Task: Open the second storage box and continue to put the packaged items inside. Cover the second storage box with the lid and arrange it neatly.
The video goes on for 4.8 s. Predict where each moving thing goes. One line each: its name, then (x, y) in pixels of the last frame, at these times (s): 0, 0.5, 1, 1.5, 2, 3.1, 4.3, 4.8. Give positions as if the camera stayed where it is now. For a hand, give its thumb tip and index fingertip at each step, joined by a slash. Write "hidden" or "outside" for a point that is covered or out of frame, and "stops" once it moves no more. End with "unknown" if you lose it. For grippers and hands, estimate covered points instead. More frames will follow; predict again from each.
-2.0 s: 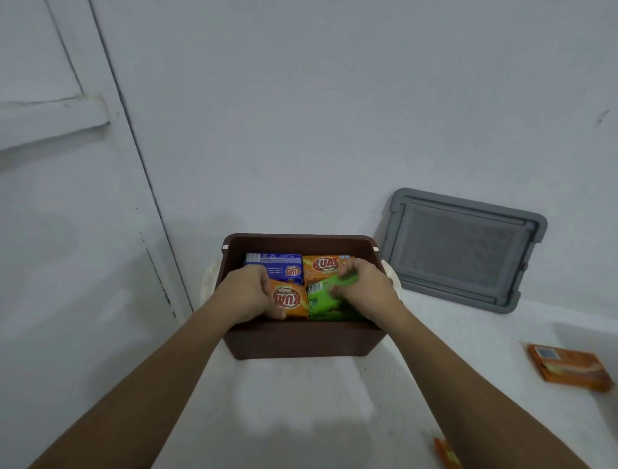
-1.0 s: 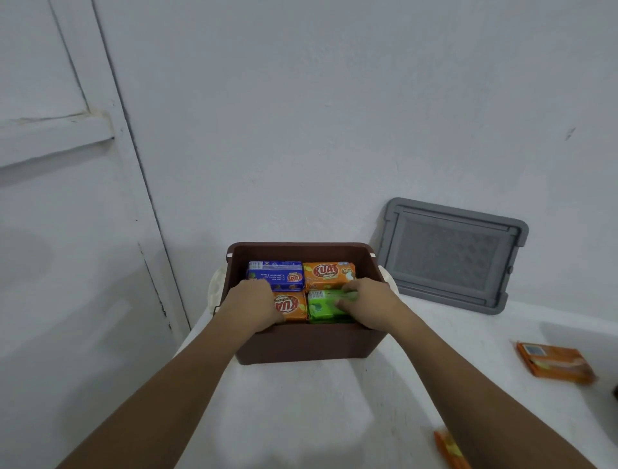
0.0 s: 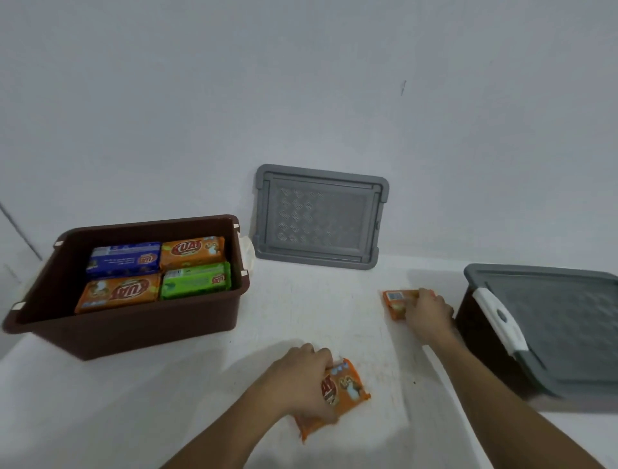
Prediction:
orange snack packet: (331, 396) (327, 398) (323, 383) (217, 286) (126, 269) (126, 285) (109, 284) (109, 284)
orange snack packet with barcode: (408, 304) (391, 315) (374, 331) (323, 278) (195, 256) (187, 274) (201, 279) (201, 279)
left hand: (339, 417)/(332, 365) (327, 423)/(319, 378) (318, 384)/(310, 358) (187, 279)/(182, 277) (107, 257)/(99, 254) (129, 287)/(115, 269) (237, 220)/(236, 214) (258, 208)/(260, 209)
right hand: (412, 299)/(418, 300) (390, 311)/(414, 297) (379, 326)/(384, 303) (338, 266)/(333, 264) (195, 246)/(199, 233) (176, 280)/(196, 249) (288, 222)/(286, 228) (374, 227)/(378, 220)

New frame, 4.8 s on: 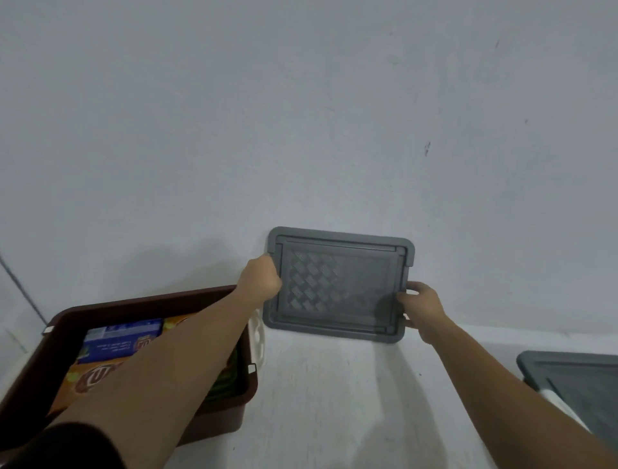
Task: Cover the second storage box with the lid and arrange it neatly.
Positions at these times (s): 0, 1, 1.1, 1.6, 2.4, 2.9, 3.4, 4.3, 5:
gray plastic lid: (337, 284) (170, 309) (149, 325) (143, 352) (146, 357) (146, 358) (137, 359) (261, 402) (404, 436)
brown storage box: (135, 377) (135, 377) (135, 377) (135, 377) (135, 377) (118, 431) (104, 439) outside outside
left hand: (270, 276)/(272, 277) (97, 325)/(66, 306) (78, 352)/(39, 330) (72, 378)/(25, 365) (71, 384)/(29, 352) (73, 378)/(49, 357) (53, 382)/(31, 340) (189, 431)/(155, 371) (348, 457)/(301, 384)
right hand: (399, 296)/(404, 286) (242, 302)/(258, 291) (219, 318)/(242, 308) (206, 345)/(240, 331) (209, 348)/(244, 328) (208, 349)/(242, 329) (208, 347)/(233, 314) (340, 401)/(358, 355) (507, 455)/(510, 410)

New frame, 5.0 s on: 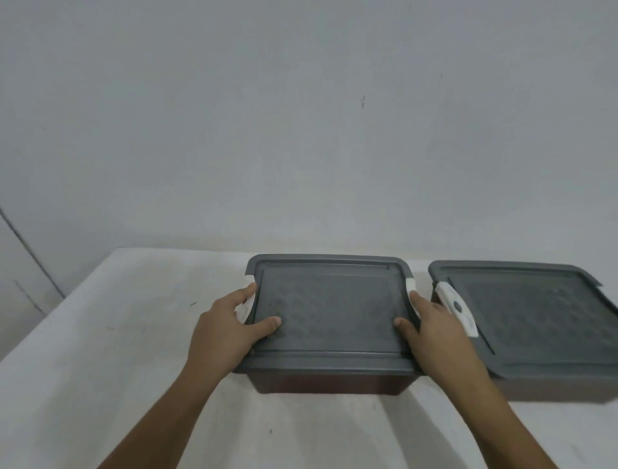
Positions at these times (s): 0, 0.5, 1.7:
gray plastic lid: (330, 311) (338, 312) (369, 325)
brown storage box: (330, 367) (341, 369) (371, 386)
left hand: (281, 315)/(253, 277) (292, 314)/(264, 275) (331, 256)/(324, 211)
right hand: (397, 314)/(408, 291) (403, 312)/(407, 290) (407, 261)/(394, 242)

